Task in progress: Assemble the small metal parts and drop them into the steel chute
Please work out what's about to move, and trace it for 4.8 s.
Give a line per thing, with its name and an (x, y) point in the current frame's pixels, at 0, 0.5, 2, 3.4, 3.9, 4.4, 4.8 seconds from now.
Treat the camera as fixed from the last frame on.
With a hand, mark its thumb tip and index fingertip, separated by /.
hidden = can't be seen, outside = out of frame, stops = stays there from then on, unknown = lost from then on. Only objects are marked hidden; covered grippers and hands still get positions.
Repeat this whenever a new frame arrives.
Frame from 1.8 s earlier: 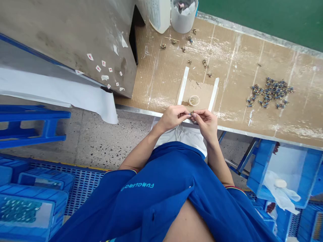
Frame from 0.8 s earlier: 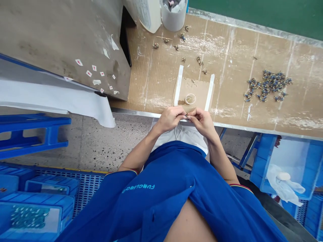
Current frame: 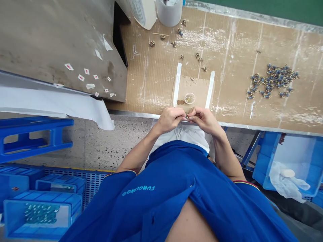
small metal ornament: (187, 117) (187, 109) (187, 111) hidden hidden hidden hidden
left hand: (185, 116)/(184, 121) (188, 111)/(186, 114) (187, 112)/(186, 118) unknown
right hand: (188, 118)/(191, 120) (186, 111)/(187, 111) (187, 113)/(189, 115) (254, 105)/(250, 104) (252, 104)/(248, 104) (251, 105)/(251, 106) (252, 105)/(254, 107)

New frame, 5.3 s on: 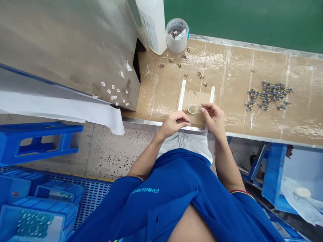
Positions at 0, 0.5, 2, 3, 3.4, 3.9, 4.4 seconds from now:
thin wooden glue pick: (199, 109) (194, 107) (195, 117) (197, 115) (194, 108) hidden hidden
right hand: (201, 108)/(200, 106) (195, 103)/(195, 103) (200, 113)/(198, 115) (202, 110)/(201, 113) (197, 105)/(195, 105) (200, 76)/(202, 77) (200, 79)/(198, 81)

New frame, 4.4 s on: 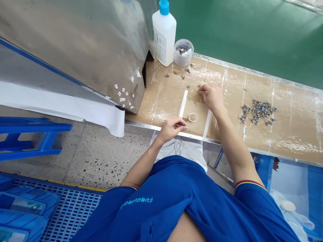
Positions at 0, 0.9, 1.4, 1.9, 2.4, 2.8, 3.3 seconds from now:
small metal ornament: (200, 90) (196, 128) (194, 129) stops
tiny dark gem piece: (185, 126) (191, 128) stops
right hand: (200, 91)/(199, 93) (197, 127)/(195, 125) (195, 128)/(194, 128) (193, 129)/(193, 129) (191, 129)/(192, 132) stops

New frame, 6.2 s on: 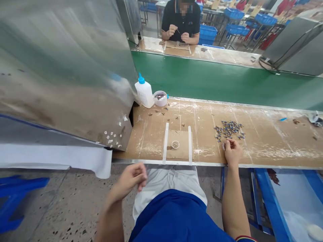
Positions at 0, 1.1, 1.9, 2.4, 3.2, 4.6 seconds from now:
thin wooden glue pick: hidden hidden (175, 144) (179, 144) (179, 151) hidden
left hand: (151, 178)/(140, 180) (172, 152)/(170, 152) (174, 153)/(172, 155) (175, 154)/(173, 156) stops
right hand: (226, 139)/(225, 140) (234, 139)/(233, 141) (176, 143)/(174, 144) (181, 141)/(180, 144) (181, 148)/(180, 149) (183, 122)/(182, 121)

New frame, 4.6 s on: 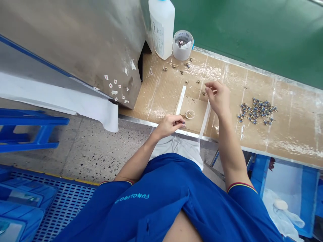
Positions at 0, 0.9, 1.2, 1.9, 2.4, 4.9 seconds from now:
small metal ornament: (198, 82) (204, 118) (189, 128) (187, 127) (185, 127) hidden
right hand: (205, 88)/(203, 87) (208, 114)/(208, 114) (189, 124)/(189, 125) (187, 126)/(186, 128) (185, 128)/(185, 131) (254, 119)/(251, 117)

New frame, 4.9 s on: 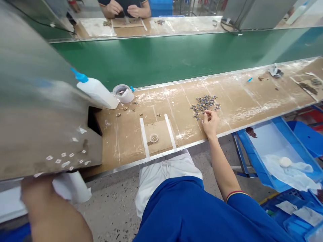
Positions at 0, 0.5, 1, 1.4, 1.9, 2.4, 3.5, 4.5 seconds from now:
thin wooden glue pick: hidden hidden hidden hidden hidden (168, 133) (156, 139) (158, 142)
tiny dark gem piece: hidden hidden hidden (123, 170) (149, 147) (151, 148) (147, 147) (152, 147)
right hand: (206, 113)/(204, 113) (206, 116)/(206, 116) (205, 115)/(205, 116) (207, 118)/(206, 116) (207, 117)/(206, 116) (172, 131)/(172, 129) (157, 138)/(156, 140) (162, 139)/(163, 140)

